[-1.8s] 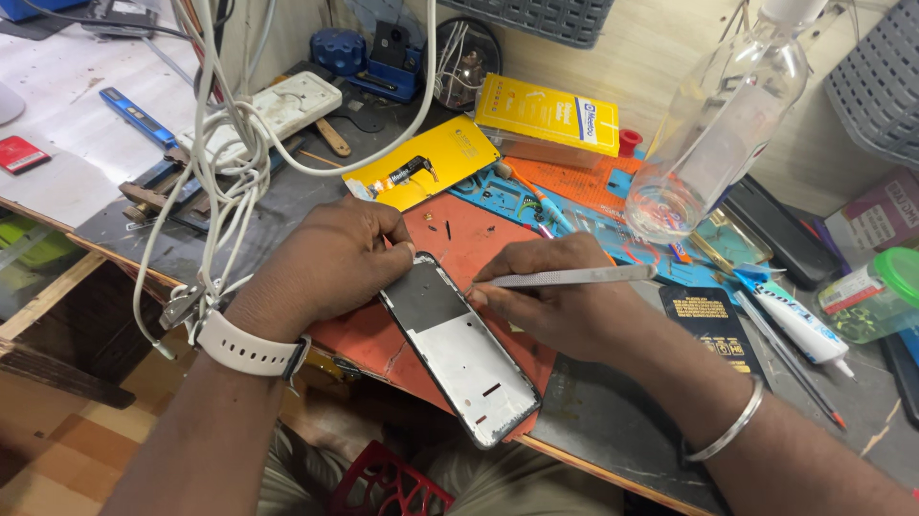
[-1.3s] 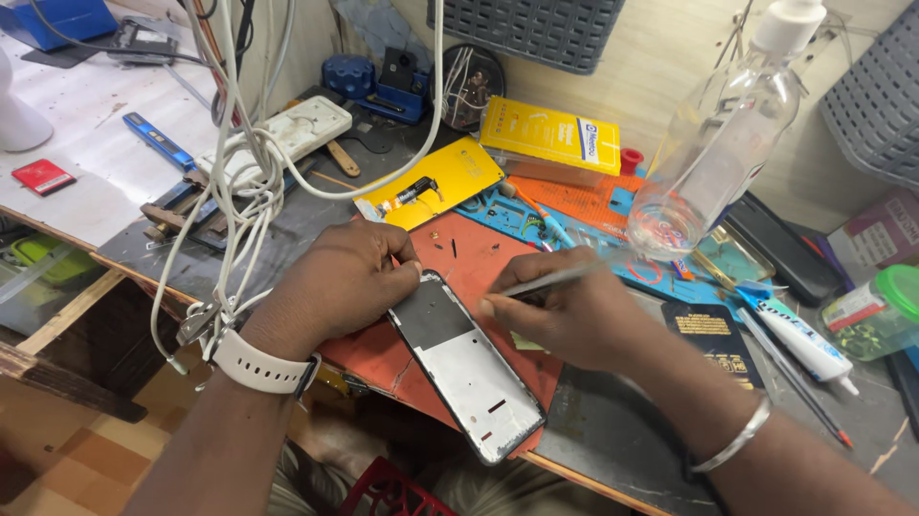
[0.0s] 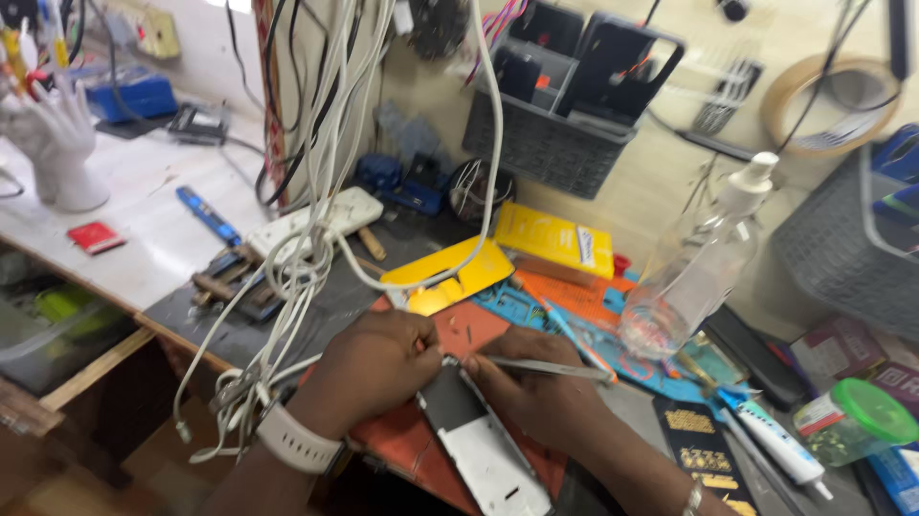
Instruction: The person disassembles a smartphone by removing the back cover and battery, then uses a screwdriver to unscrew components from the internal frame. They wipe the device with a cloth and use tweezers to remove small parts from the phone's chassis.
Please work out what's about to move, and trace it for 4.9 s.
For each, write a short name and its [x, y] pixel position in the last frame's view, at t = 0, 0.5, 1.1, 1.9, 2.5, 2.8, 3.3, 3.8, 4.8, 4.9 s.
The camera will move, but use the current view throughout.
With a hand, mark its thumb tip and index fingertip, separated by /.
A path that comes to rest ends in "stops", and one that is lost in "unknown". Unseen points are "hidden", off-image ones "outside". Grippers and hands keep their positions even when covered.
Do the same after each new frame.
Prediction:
silver and black phone chassis: [478, 444] [459, 444] [419, 485] [420, 488] [420, 488] [420, 489] [420, 489] [421, 485] [450, 404] [450, 405]
metal tweezers: [543, 367] [535, 364] [589, 373] [585, 379] [573, 382] [576, 380] [576, 379] [580, 378] [596, 374] [597, 375]
left hand: [437, 353]/[424, 355] [436, 371]/[432, 348] [436, 374]/[433, 374] [438, 377]/[435, 377] [441, 377]/[436, 374] [440, 378]/[435, 375] [441, 375]/[435, 375] [439, 374]/[435, 376] [416, 359]/[414, 329] [414, 362]/[408, 325]
right hand: [473, 372]/[479, 371] [474, 364]/[475, 357] [506, 390]/[502, 395] [503, 394]/[503, 397] [494, 393]/[489, 392] [495, 388]/[493, 387] [496, 391]/[495, 389] [502, 392]/[505, 397] [518, 404]/[522, 417] [516, 404]/[522, 416]

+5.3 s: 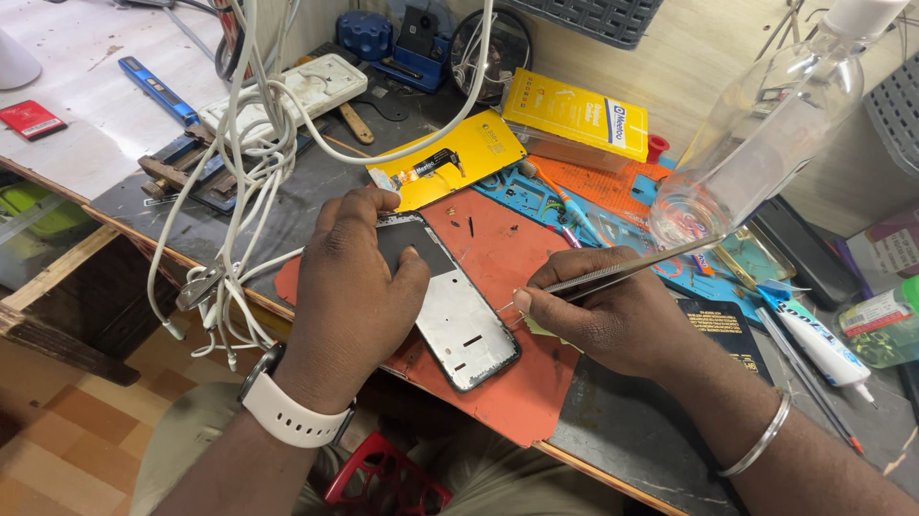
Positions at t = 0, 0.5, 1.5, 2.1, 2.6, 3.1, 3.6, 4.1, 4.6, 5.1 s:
silver and black phone chassis: [448, 302] [448, 302] [452, 303] [455, 303] [457, 308] [452, 303] [456, 306] [457, 307] [461, 315] [464, 313]
metal tweezers: [617, 268] [611, 282] [606, 277] [603, 271] [607, 271] [574, 257] [587, 258] [567, 258] [606, 254] [630, 279]
light green cloth: [541, 328] [541, 328] [541, 328] [541, 328] [541, 328] [541, 328] [541, 328] [541, 328] [541, 328] [562, 335]
left hand: [405, 254]/[386, 201] [406, 252]/[386, 197] [403, 225]/[394, 214] [402, 229]/[395, 213] [401, 230]/[392, 209] [400, 235]/[388, 213] [400, 229]/[391, 211] [403, 236]/[395, 221] [394, 233]/[393, 223] [393, 233]/[395, 222]
right hand: [521, 305]/[527, 316] [514, 315]/[519, 318] [508, 306]/[518, 308] [506, 301]/[516, 301] [506, 302]/[521, 306] [489, 287]/[501, 284] [495, 289]/[504, 282] [481, 280]/[488, 274] [503, 281]/[504, 276] [541, 308]/[534, 301]

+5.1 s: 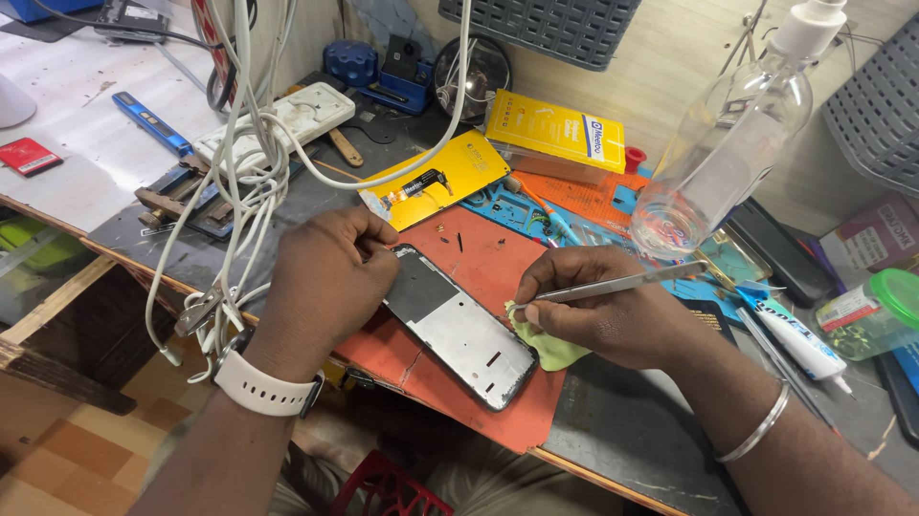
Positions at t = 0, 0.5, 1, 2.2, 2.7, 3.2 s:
metal tweezers: [612, 285] [640, 276] [609, 308] [597, 301] [546, 276] [599, 258]
light green cloth: [549, 341] [553, 332] [495, 314] [483, 302] [455, 280] [473, 281]
right hand: [529, 317]/[523, 310] [546, 288]/[541, 270] [526, 305]/[519, 275] [514, 319]/[518, 313] [481, 295]/[490, 288] [529, 268]/[525, 264]

